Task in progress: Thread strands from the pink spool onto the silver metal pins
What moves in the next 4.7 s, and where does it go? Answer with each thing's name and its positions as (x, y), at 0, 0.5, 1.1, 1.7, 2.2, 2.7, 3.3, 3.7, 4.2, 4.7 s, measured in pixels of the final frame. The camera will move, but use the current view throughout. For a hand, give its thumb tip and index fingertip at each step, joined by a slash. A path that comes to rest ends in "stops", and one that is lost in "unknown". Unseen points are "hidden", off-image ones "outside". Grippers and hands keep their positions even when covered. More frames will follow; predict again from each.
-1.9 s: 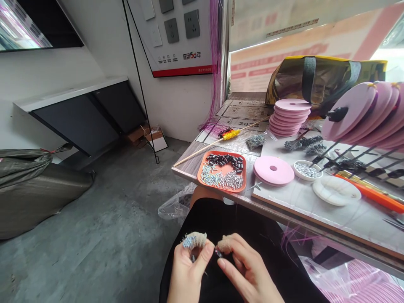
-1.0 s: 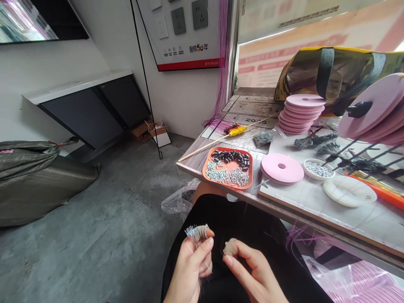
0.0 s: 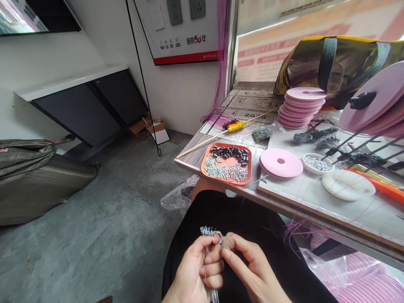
single thin metal pin: hidden hidden hidden (224, 238) (221, 234) (218, 231) hidden hidden hidden hidden
left hand: (215, 238)/(215, 244) (215, 239)/(214, 243) (214, 240)/(214, 244) (213, 237)/(214, 242) (212, 237)/(213, 246) (214, 234)/(210, 254) (212, 235)/(211, 246) (212, 234)/(212, 244) (213, 235)/(212, 245) (214, 235)/(211, 249)
right hand: (222, 249)/(225, 268) (222, 249)/(224, 268) (224, 245)/(233, 263) (227, 236)/(236, 254) unknown

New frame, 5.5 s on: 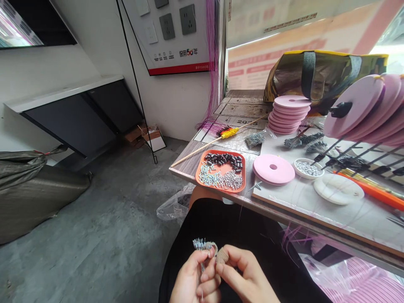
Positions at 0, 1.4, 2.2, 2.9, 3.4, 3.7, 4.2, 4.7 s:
bundle of silver metal pins: (199, 245) (199, 244) (201, 249) (203, 253) (199, 250) (208, 257) (205, 252) (198, 248)
single thin metal pin: hidden hidden (216, 249) (219, 251) (220, 246) (220, 248) (222, 253) (224, 252)
left hand: (212, 250)/(210, 262) (212, 249)/(209, 261) (214, 252)/(212, 259) (218, 256)/(215, 263) (214, 249)/(213, 251) (223, 254)/(222, 261) (223, 251)/(218, 260) (217, 245)/(215, 252)
right hand: (213, 262)/(222, 279) (214, 263)/(224, 275) (218, 251)/(225, 268) (218, 254)/(222, 260) (217, 254)/(223, 264) (221, 252)/(228, 261) (225, 241)/(229, 252) (233, 234)/(224, 240)

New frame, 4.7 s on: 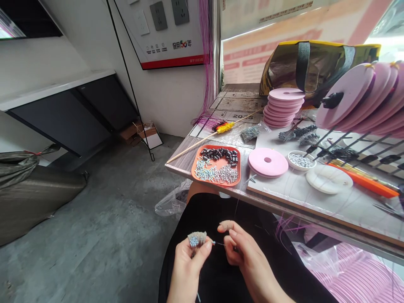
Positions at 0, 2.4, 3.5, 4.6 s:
bundle of silver metal pins: (194, 242) (172, 232) (193, 241) (182, 247)
single thin metal pin: (219, 244) hidden (210, 246) hidden
left hand: (212, 238)/(211, 244) (176, 227)/(179, 232) (202, 243)/(203, 248) (186, 234)/(194, 250)

